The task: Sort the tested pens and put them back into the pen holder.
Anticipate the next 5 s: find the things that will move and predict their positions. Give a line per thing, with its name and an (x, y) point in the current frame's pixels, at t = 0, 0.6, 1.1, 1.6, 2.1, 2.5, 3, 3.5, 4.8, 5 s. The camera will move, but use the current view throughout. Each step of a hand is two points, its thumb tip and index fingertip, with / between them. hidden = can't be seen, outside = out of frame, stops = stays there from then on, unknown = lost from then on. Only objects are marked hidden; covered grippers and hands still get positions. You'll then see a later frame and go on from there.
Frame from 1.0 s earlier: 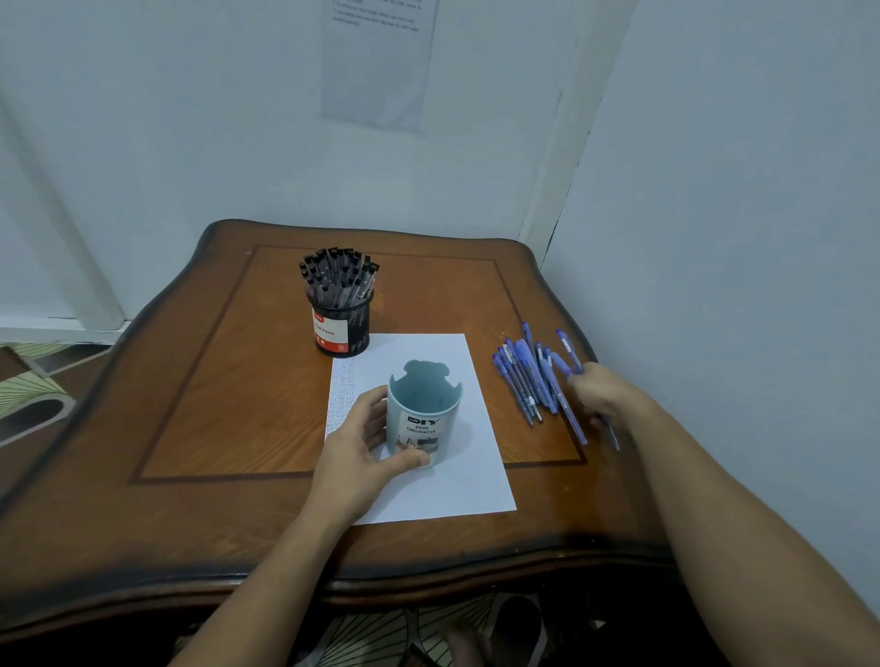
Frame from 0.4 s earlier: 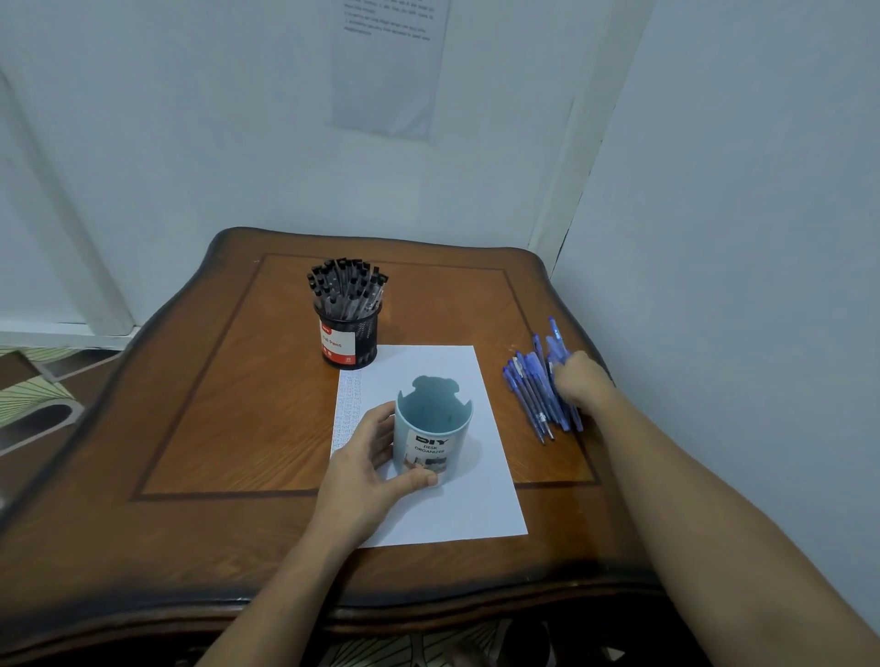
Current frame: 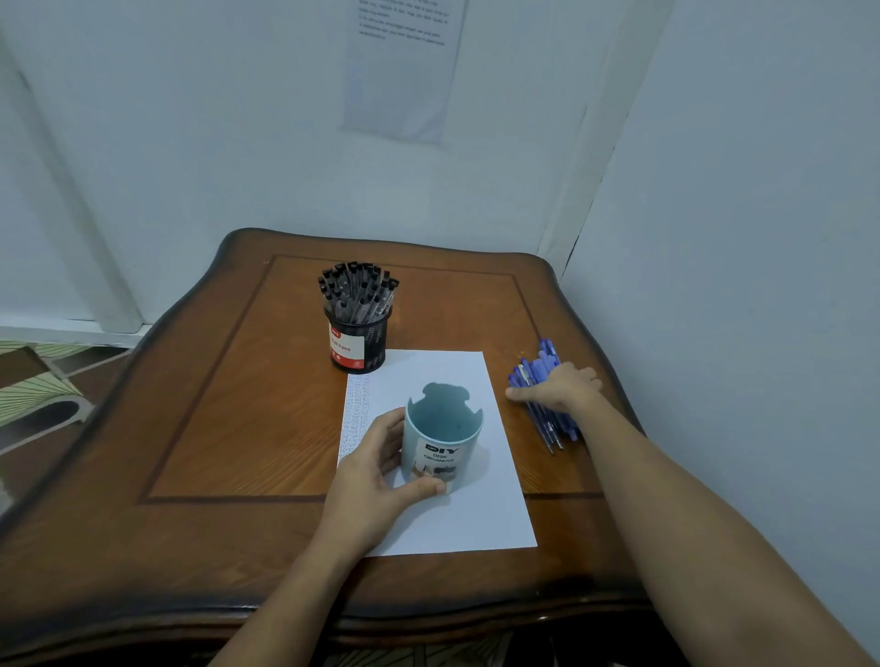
light teal pen holder: (443, 436) (442, 436) (442, 436) (442, 437) (442, 438) (435, 440) (432, 443) (436, 442) (407, 396) (406, 395)
bunch of blue pens: (546, 397) (533, 390) (535, 405) (545, 409) (527, 290) (476, 342) (464, 368) (444, 394) (414, 356) (412, 356)
blue ballpoint pen: hidden hidden (501, 337) (501, 337) (501, 337) (501, 337) (501, 337) (501, 337) (493, 325) (494, 303)
left hand: (444, 491)/(417, 413) (444, 491)/(417, 414) (444, 492)/(417, 413) (445, 490)/(417, 410) (443, 488)/(418, 410) (444, 487)/(420, 408) (442, 488)/(419, 412) (441, 484)/(422, 413) (413, 421)/(384, 360) (411, 422)/(379, 361)
right hand: (507, 384)/(565, 368) (508, 394)/(533, 396) (516, 412)/(534, 402) (526, 419)/(541, 411) (497, 294)/(498, 289) (445, 369)/(453, 358) (418, 394)/(427, 374) (433, 407)/(441, 376) (496, 324)/(494, 322) (497, 312)/(498, 299)

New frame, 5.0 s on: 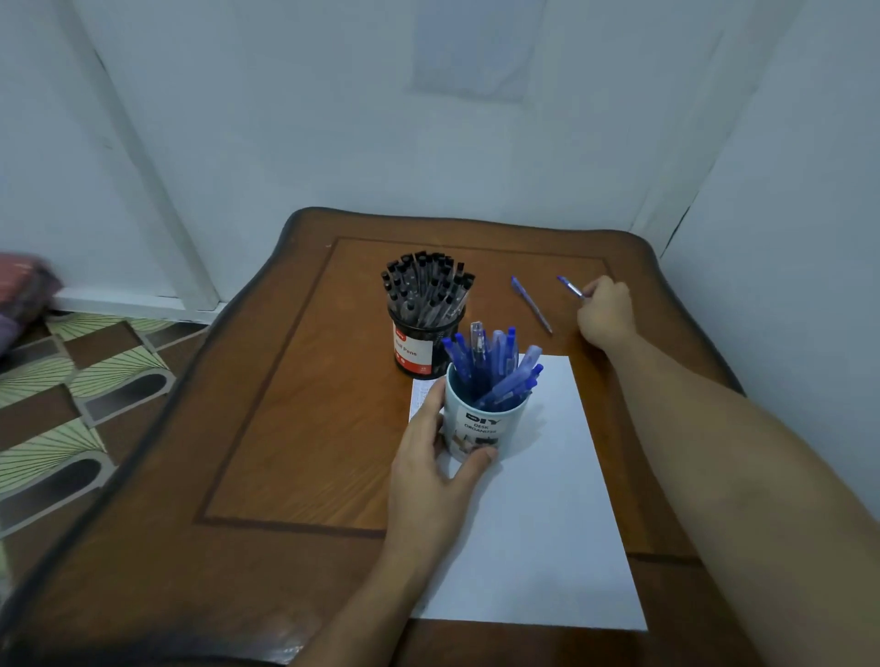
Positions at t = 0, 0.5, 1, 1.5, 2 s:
blue ballpoint pen: (532, 305) (552, 296) (497, 289) hidden hidden
blue ballpoint pen: (584, 297) (566, 299) (505, 314) hidden hidden
left hand: (487, 451)/(451, 376) (487, 448)/(449, 373) (491, 455)/(453, 376) (492, 458)/(452, 378) (494, 462)/(467, 383)
right hand: (588, 307)/(589, 292) (554, 297)/(550, 293) (477, 315)/(473, 301) (543, 355)/(534, 308) (485, 452)/(499, 382)

